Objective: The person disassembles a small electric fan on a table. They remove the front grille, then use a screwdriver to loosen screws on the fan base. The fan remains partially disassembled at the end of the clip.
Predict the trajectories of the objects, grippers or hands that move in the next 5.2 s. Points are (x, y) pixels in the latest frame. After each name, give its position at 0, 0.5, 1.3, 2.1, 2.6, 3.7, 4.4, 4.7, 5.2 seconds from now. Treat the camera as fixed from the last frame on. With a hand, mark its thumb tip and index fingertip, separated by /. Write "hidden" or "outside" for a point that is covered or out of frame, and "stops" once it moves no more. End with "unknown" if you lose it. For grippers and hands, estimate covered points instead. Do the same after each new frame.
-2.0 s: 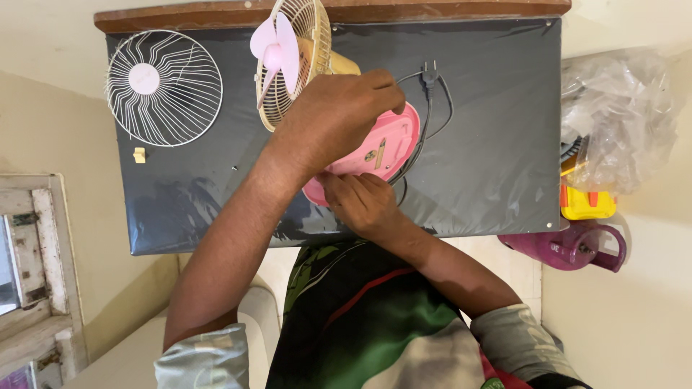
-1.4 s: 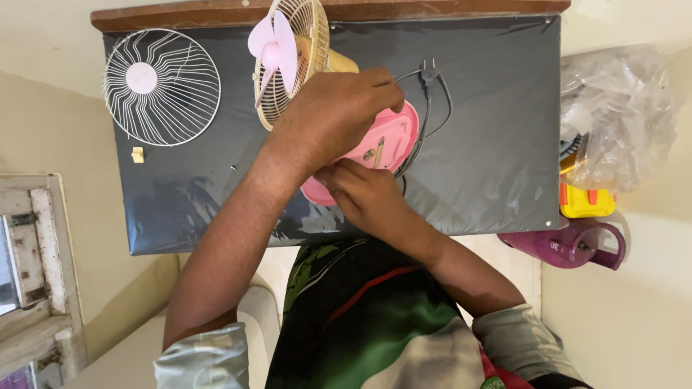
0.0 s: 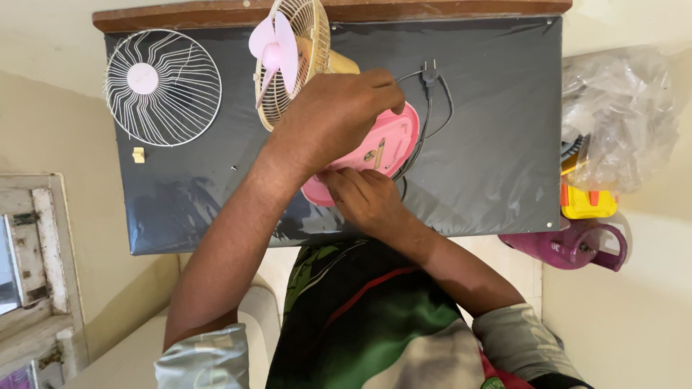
small pink and cream electric fan: (351, 130) (350, 130) (351, 129) (340, 132) (327, 130) (337, 128) (373, 130) stops
purple-handled screwdriver: hidden hidden hidden hidden hidden (345, 249) (430, 219) (433, 212) (424, 209)
left hand: (376, 108)/(387, 106) (374, 108)/(385, 105) (374, 106)/(386, 106) (370, 106)/(385, 107) (373, 99)/(378, 98) (375, 98)/(389, 100) (393, 106)/(412, 96) (397, 107)/(406, 99) (394, 113)/(405, 103)
right hand: (335, 181)/(323, 167) (320, 177)/(324, 166) (324, 177)/(329, 169) (293, 258)/(289, 252) (249, 186)/(247, 181) (317, 232)/(315, 238) (431, 231)/(431, 211) (430, 220)/(431, 199) (423, 217)/(422, 197)

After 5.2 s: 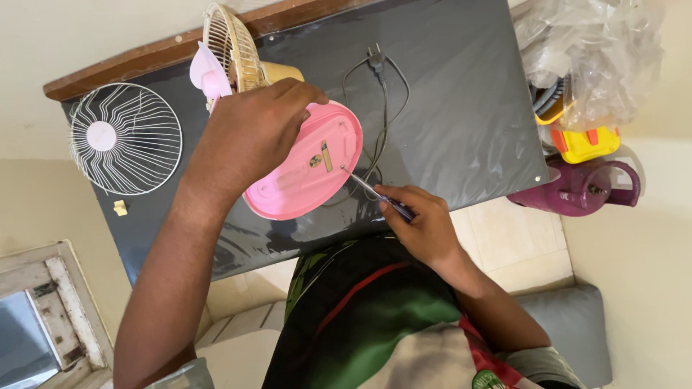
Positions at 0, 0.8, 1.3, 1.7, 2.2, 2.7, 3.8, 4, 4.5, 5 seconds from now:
left hand: (306, 112)/(316, 100) (309, 121)/(318, 102) (311, 120)/(319, 105) (310, 121)/(318, 107) (308, 122)/(318, 105) (308, 126)/(318, 109) stops
right hand: (383, 205)/(378, 185) (383, 197)/(382, 218) (378, 204)/(388, 205) (384, 205)/(388, 188) (381, 209)/(396, 180) (379, 210)/(401, 173) (379, 208)/(402, 166) (381, 205)/(398, 171) (375, 206)/(392, 172) (377, 206)/(386, 179)

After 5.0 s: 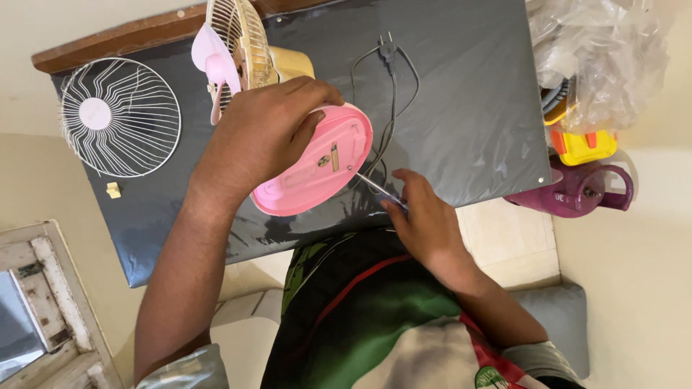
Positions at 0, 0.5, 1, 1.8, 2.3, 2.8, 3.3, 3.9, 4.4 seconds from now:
purple-handled screwdriver: (386, 194) (387, 195) (381, 185) (357, 196) (371, 186) (354, 192) stops
right hand: (386, 200)/(396, 173) (387, 206)/(388, 189) (365, 179)/(372, 171) (355, 176)/(352, 168) (361, 189)/(367, 174) (350, 179)/(351, 169) stops

